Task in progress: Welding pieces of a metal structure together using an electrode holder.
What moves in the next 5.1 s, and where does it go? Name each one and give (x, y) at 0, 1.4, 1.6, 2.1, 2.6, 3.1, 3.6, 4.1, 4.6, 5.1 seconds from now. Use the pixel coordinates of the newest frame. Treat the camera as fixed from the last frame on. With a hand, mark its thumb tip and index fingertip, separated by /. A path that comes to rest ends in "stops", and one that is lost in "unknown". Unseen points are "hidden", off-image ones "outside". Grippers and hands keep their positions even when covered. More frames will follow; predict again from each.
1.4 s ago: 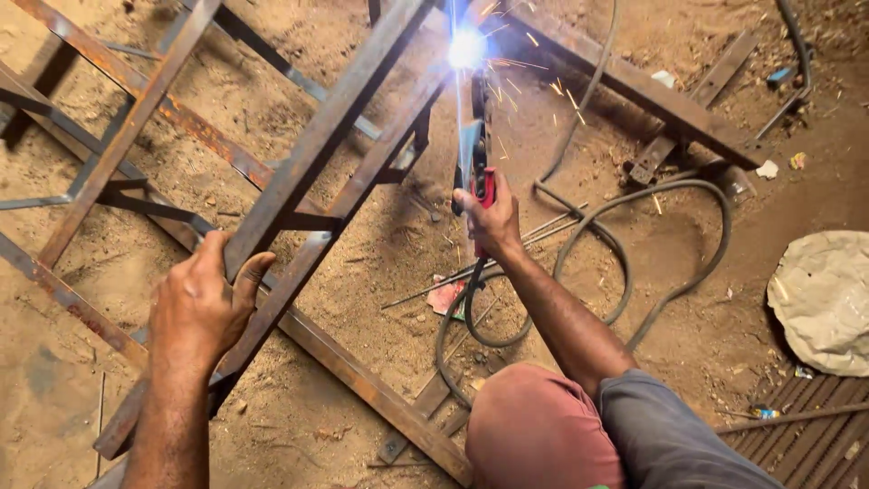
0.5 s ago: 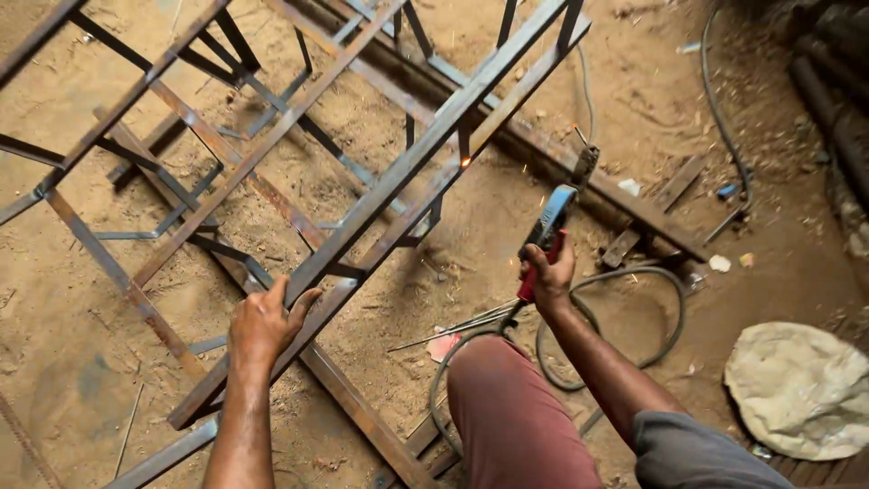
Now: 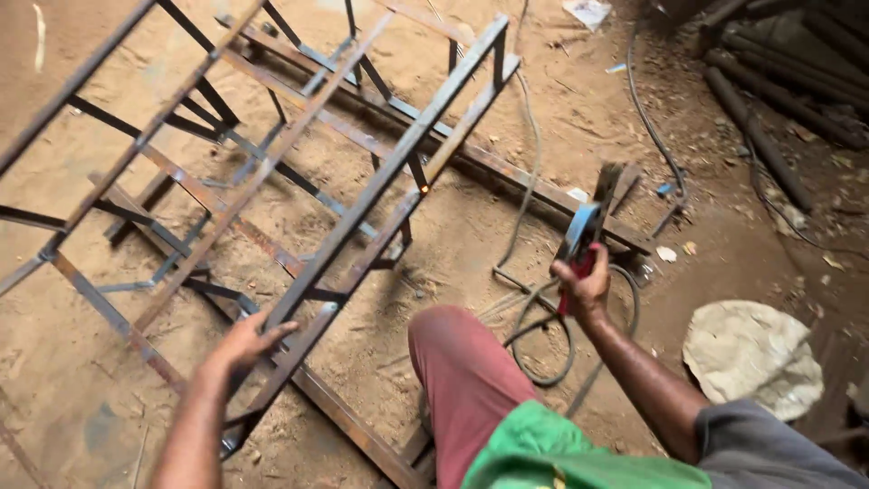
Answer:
red and blue electrode holder: (584, 234) (641, 195) (607, 164) (526, 139) (510, 129) stops
left hand: (294, 323)/(281, 304) (389, 171)/(379, 159) (390, 169)/(380, 156) (474, 65)/(453, 64) (471, 64)/(451, 62) (474, 62)/(455, 65) (479, 57)/(458, 60) (473, 61)/(458, 59) (463, 68)/(455, 62) (472, 63)/(455, 60)
right hand: (554, 263)/(584, 246) (634, 189)/(625, 204) (590, 167)/(598, 183) (512, 155)/(536, 160) (499, 145)/(521, 148) stops

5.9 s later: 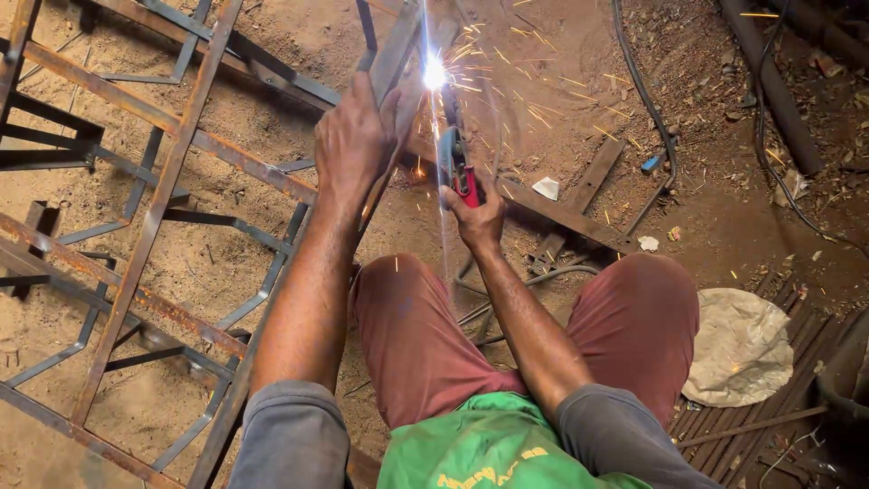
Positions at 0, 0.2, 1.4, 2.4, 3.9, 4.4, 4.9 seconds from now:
red and blue electrode holder: (455, 155) (454, 154) (454, 155) (468, 180) (599, 260) (573, 257) (472, 337)
left hand: (396, 91)/(365, 86) (396, 91)/(364, 84) (390, 93)/(362, 90) (393, 91)/(366, 88) (483, 231)/(482, 218) (435, 353)/(429, 349) (415, 344)/(417, 327)
right hand: (442, 191)/(471, 171) (442, 189)/(471, 169) (443, 189)/(470, 171) (466, 178)/(474, 173) (642, 278)/(599, 239) (608, 260)/(561, 254) (515, 336)/(481, 313)

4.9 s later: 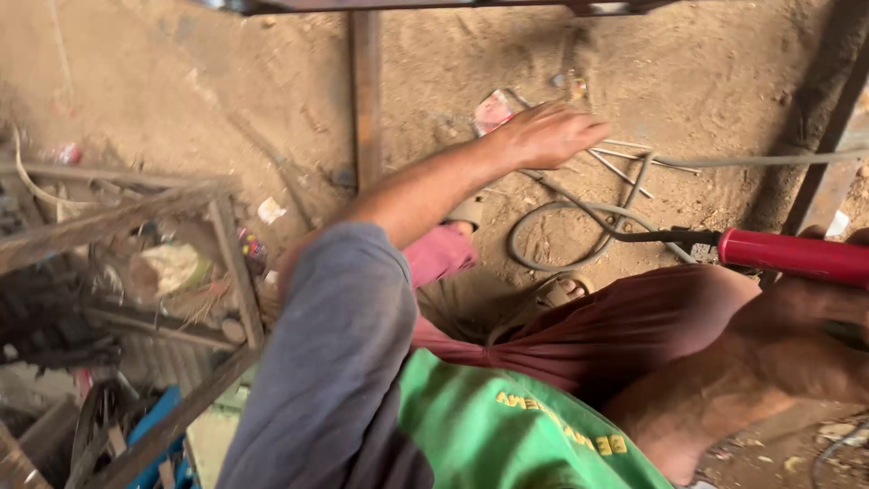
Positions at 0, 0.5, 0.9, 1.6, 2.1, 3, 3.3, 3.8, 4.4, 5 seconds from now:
red and blue electrode holder: (815, 258) outside outside outside hidden hidden hidden hidden hidden hidden
left hand: (581, 139)/(606, 131) outside unknown
right hand: outside (813, 454)/outside outside/(629, 362) (657, 75)/outside unknown

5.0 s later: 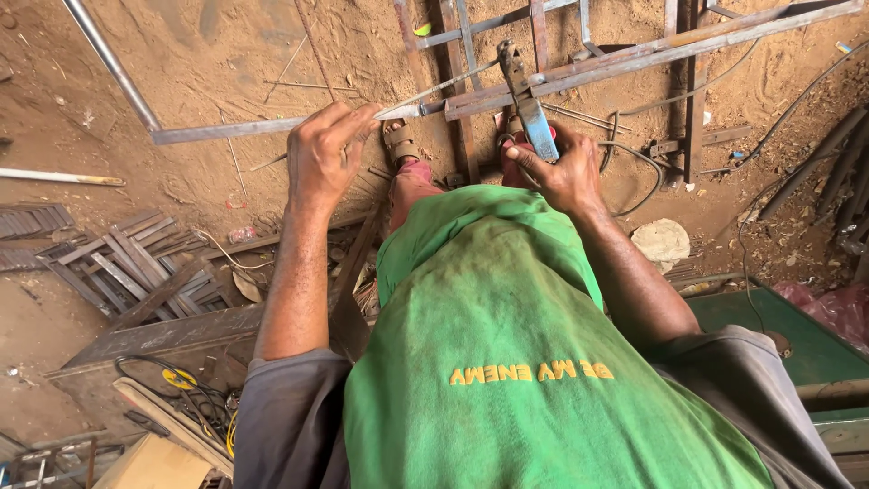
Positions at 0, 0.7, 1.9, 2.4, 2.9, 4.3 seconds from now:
red and blue electrode holder: (532, 120) (537, 114) (484, 39) (476, 34) (479, 36) (477, 43)
long thin welding rod: (424, 94) (418, 50) outside outside outside outside
left hand: (367, 129)/(377, 106) (350, 95)/(364, 68) (307, 23)/(289, 19) (313, 23)/(278, 18) (312, 35)/(278, 31) (315, 25)/(285, 15)
right hand: (507, 153)/(535, 130) (577, 139)/(510, 143) (492, 48)/(482, 52) (483, 41)/(472, 50) (486, 45)/(474, 54) (484, 50)/(477, 61)

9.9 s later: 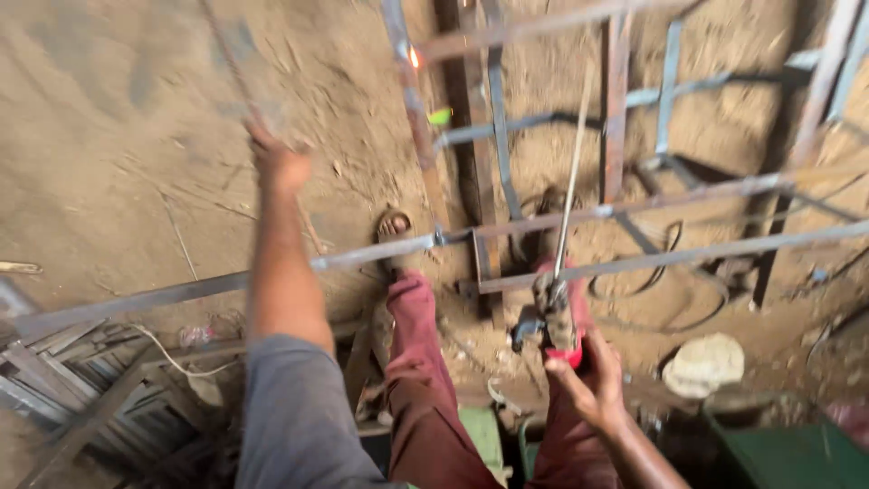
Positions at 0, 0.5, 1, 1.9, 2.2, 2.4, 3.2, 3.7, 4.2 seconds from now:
red and blue electrode holder: (554, 323) (796, 401) outside outside outside outside outside outside outside
long thin welding rod: (574, 170) outside hidden hidden outside outside outside outside outside
left hand: (309, 146)/(241, 121) (390, 469)/(366, 462) (333, 482)/(323, 470) outside/(31, 477) outside outside outside outside outside
right hand: (548, 360)/(565, 336) (790, 451)/(789, 398) (797, 463)/(842, 444) outside outside outside outside outside outside

